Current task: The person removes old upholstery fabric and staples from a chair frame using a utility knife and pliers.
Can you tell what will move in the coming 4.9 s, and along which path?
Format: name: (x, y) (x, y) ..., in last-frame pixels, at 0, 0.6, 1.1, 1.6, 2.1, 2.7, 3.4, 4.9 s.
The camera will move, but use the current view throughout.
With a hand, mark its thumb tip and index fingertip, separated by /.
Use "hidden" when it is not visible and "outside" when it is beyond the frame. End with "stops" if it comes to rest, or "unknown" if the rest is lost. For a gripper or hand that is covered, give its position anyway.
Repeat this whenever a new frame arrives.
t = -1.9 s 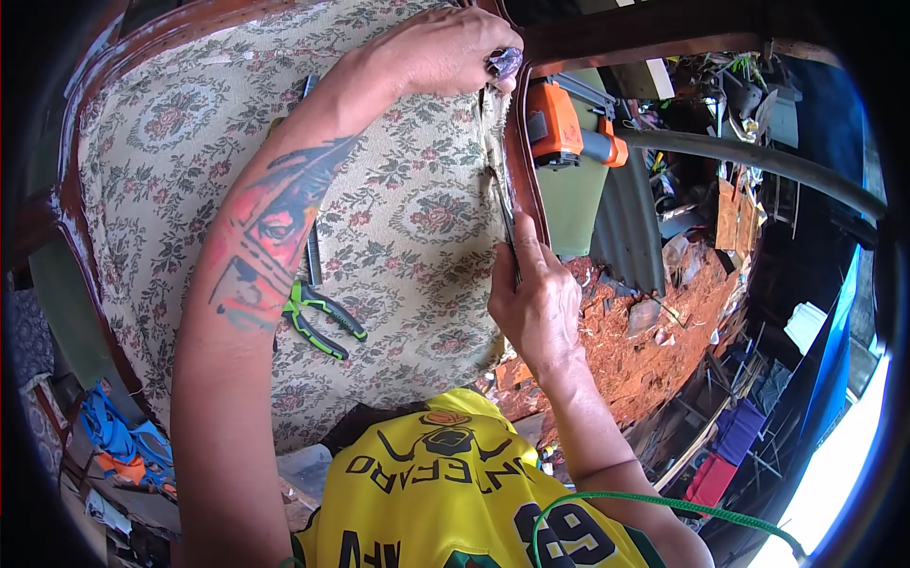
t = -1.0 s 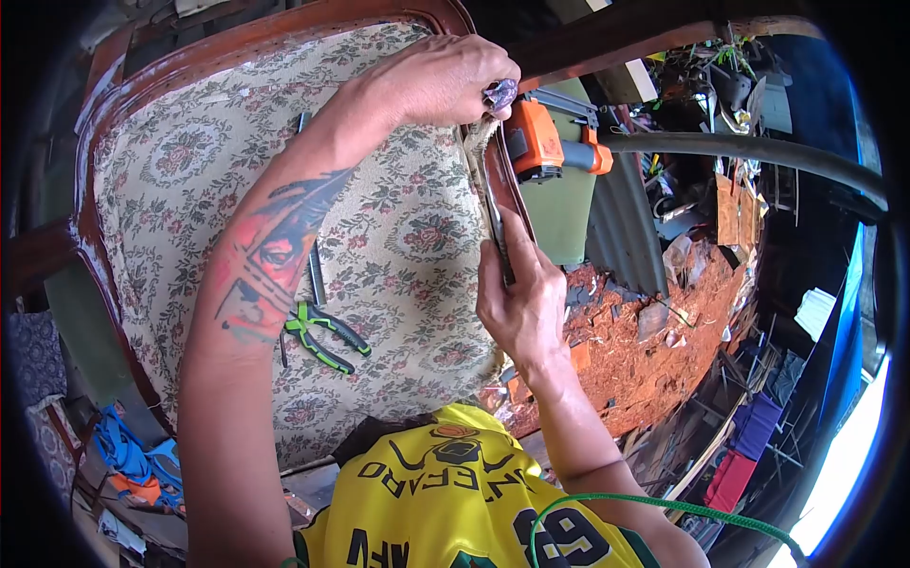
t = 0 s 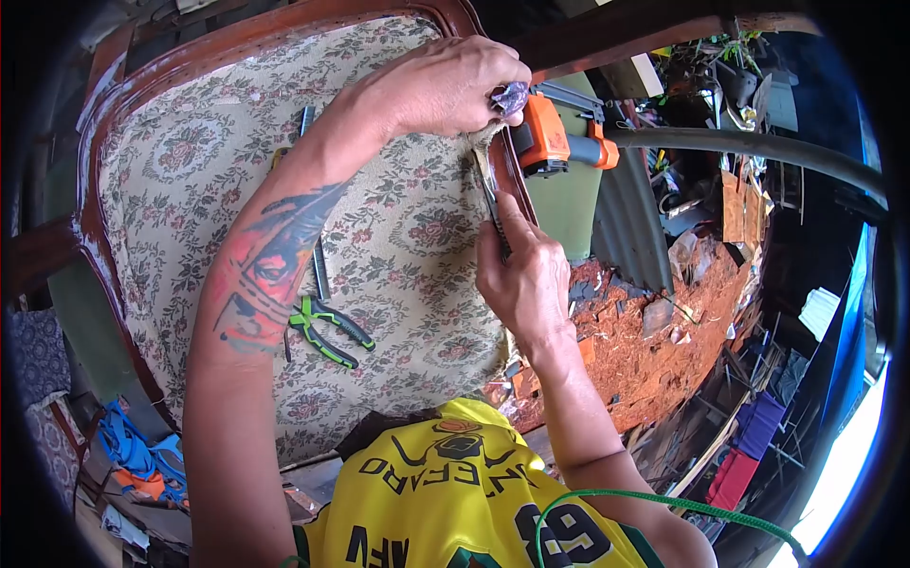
utility knife: (493, 213) (492, 215) (524, 347) (545, 354) (555, 367) (537, 360) (539, 364) (516, 299)
purple and cream fabric strip: (506, 102) (536, 97) (462, 188) (462, 188) (462, 188) (462, 188) (462, 188) (486, 166)
left hand: (511, 112)/(505, 95) (547, 117)/(535, 92) (367, 170)/(394, 117) (451, 196)/(454, 148) (456, 190)/(472, 145) (463, 181)/(469, 99) (458, 181)/(478, 120) (509, 186)/(494, 173)
right hand: (490, 228)/(498, 196) (487, 232)/(497, 190) (511, 352)/(521, 318) (531, 358)/(549, 327) (543, 372)/(562, 343) (525, 363)/(540, 332) (530, 368)/(545, 335) (508, 311)/(518, 270)

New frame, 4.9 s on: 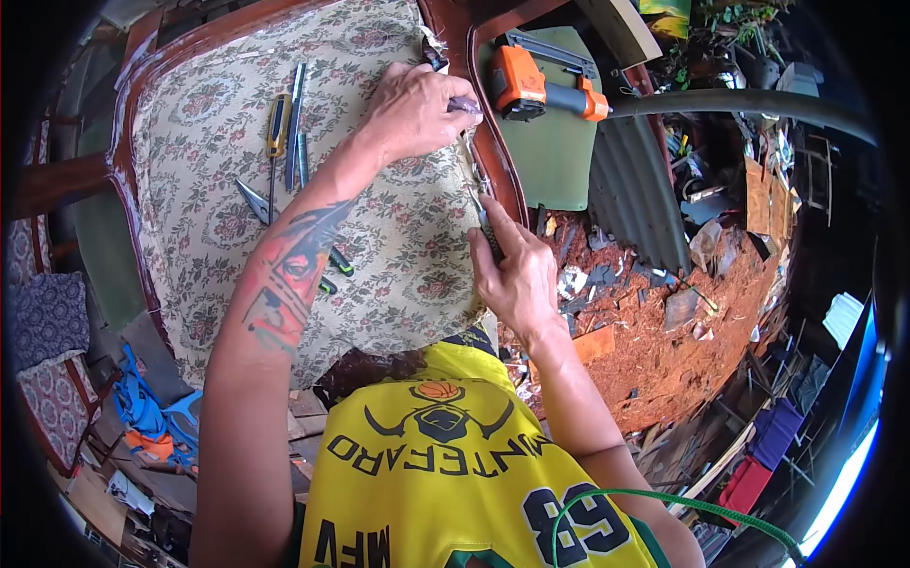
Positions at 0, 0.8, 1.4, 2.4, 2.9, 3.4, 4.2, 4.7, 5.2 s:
utility knife: (485, 224) (488, 191) (484, 192) (494, 230) (498, 245) (502, 253) (500, 275) (496, 285) (487, 302)
purple and cream fabric strip: (464, 108) (472, 100) (478, 102) (474, 97) (475, 97) (474, 85) (459, 107) (453, 110) (486, 197)
left hand: (478, 120)/(467, 110) (471, 109)/(469, 98) (469, 108)/(468, 97) (477, 100)/(468, 96) (479, 102)/(468, 99) (478, 150)/(499, 135) (472, 169)/(474, 141) (475, 162)/(474, 137) (478, 164)/(471, 148)
right hand: (477, 235)/(487, 196) (479, 206)/(490, 183) (476, 203)/(483, 188) (486, 241)/(496, 223) (489, 259)/(500, 236) (493, 266)/(506, 240) (491, 282)/(504, 253) (486, 295)/(504, 269) (479, 312)/(495, 287)

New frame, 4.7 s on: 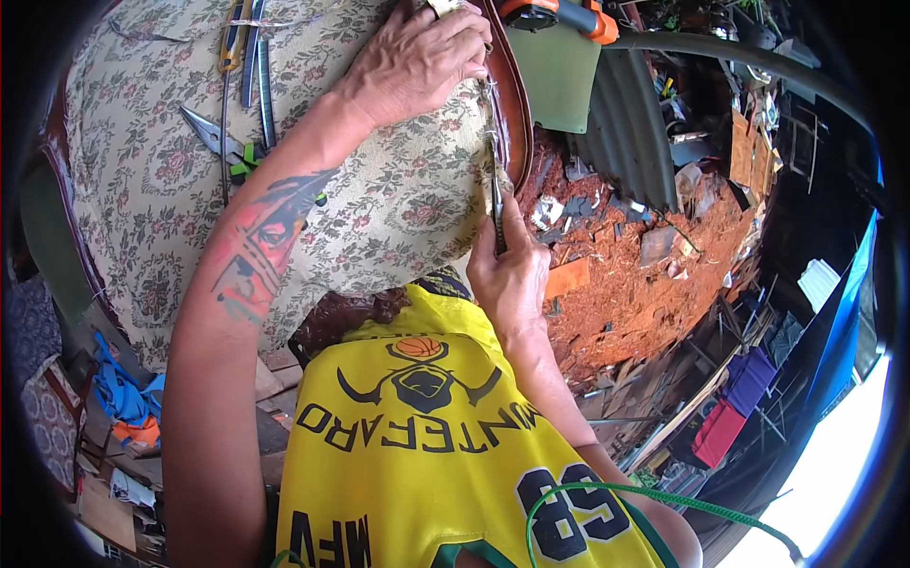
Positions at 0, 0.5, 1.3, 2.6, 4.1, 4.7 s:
utility knife: (496, 210) (487, 229) (511, 279) (516, 277) (528, 171) (579, 132)
purple and cream fabric strip: (452, 9) (488, 108) (486, 141) (598, 145) (529, 57) (547, 64)
left hand: (478, 66)/(479, 38) (481, 69)/(475, 50) (488, 132)/(463, 120) (601, 157)/(591, 127) (470, 226)/(482, 179) (446, 176)/(429, 165)
right hand: (486, 221)/(505, 191) (477, 241)/(495, 212) (498, 282)/(518, 244) (508, 285)/(519, 244) (539, 194)/(516, 149) (588, 161)/(566, 122)

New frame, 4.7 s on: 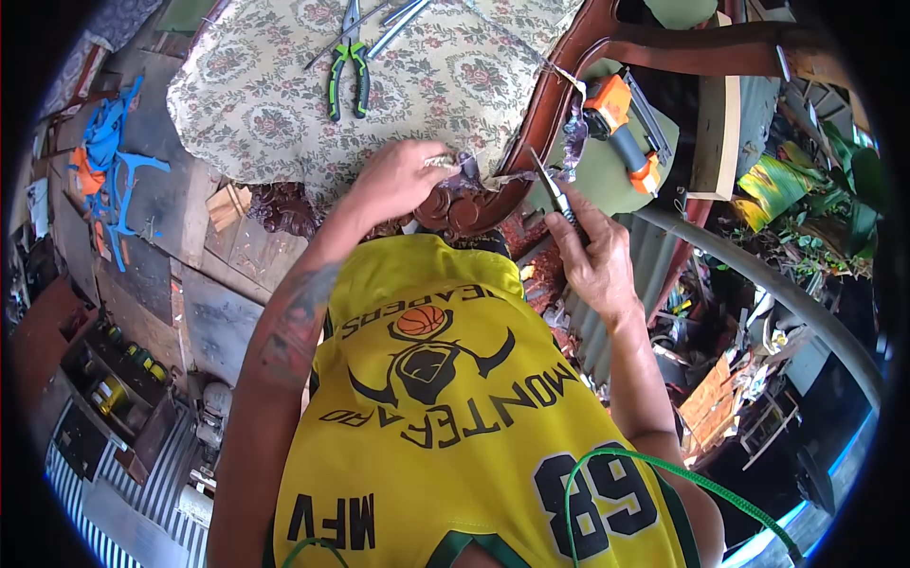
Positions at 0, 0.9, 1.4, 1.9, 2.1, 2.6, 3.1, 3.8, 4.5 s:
utility knife: (559, 197) (508, 212) (495, 214) (497, 214) (501, 214) (503, 194) (511, 196) (501, 210) (491, 207)
left hand: (447, 172)/(444, 161) (441, 229)/(467, 199) (444, 232)/(462, 205) (441, 231)/(461, 206) (441, 231)/(461, 207) (443, 231)/(461, 207) (435, 225)/(451, 199) stops
right hand: (550, 222)/(555, 185) (516, 234)/(504, 193) (509, 235)/(492, 201) (513, 231)/(493, 198) (519, 228)/(497, 198) (531, 201)/(500, 183) (518, 214)/(492, 182) (505, 227)/(487, 190) (501, 225)/(484, 193)

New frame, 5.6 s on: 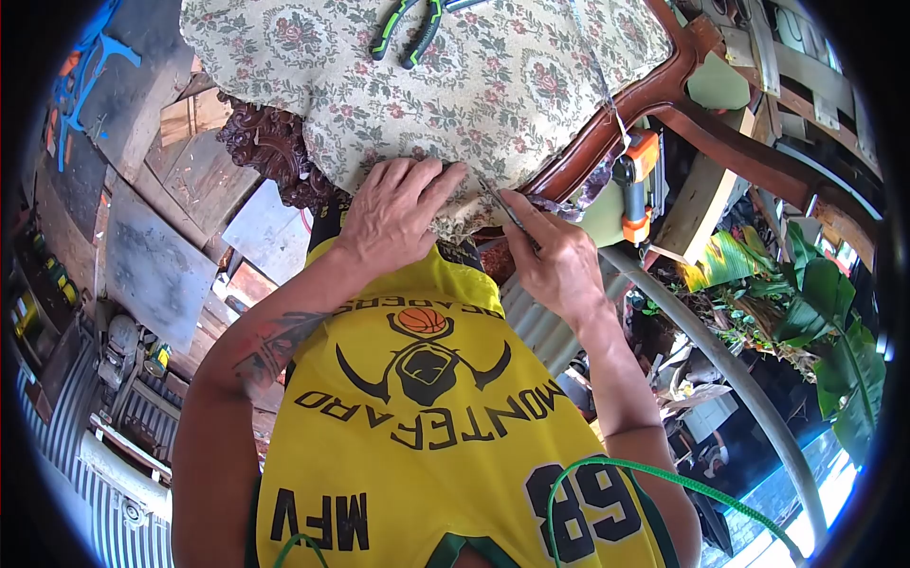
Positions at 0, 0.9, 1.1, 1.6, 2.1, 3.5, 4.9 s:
utility knife: (509, 213) (502, 206) (507, 213) (510, 202) (502, 200) (490, 188) (480, 177)
left hand: (422, 219)/(461, 165) (421, 199)/(456, 168) (416, 195)/(457, 167) (414, 200)/(450, 160) (412, 202)/(448, 161) (403, 196)/(436, 150) (395, 188)/(425, 137)
right hand: (513, 231)/(508, 192) (508, 223)/(497, 186) (514, 238)/(507, 202) (511, 216)/(505, 176) (500, 214)/(493, 178) (491, 203)/(483, 165) (481, 194)/(474, 152)

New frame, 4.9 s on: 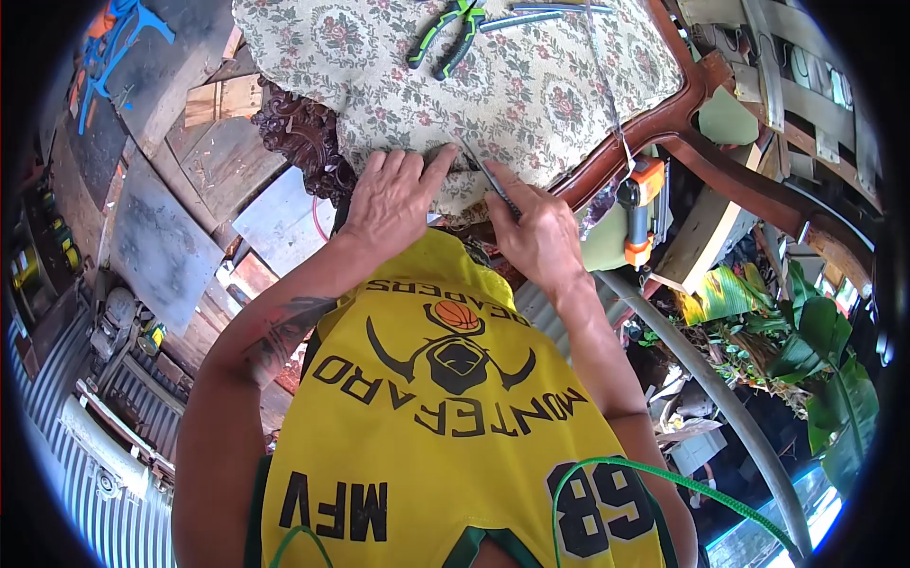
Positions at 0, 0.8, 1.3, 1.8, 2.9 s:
utility knife: (496, 186) (487, 179) (513, 210) (522, 202) (480, 170)
left hand: (415, 190)/(449, 145) (414, 190)/(446, 148) (403, 206)/(435, 159) (393, 132)/(380, 117) (437, 134)/(408, 174)
right hand: (495, 201)/(492, 163) (491, 197)/(484, 161) (515, 226)/(512, 188) (514, 210)/(519, 168) (478, 184)/(476, 146)

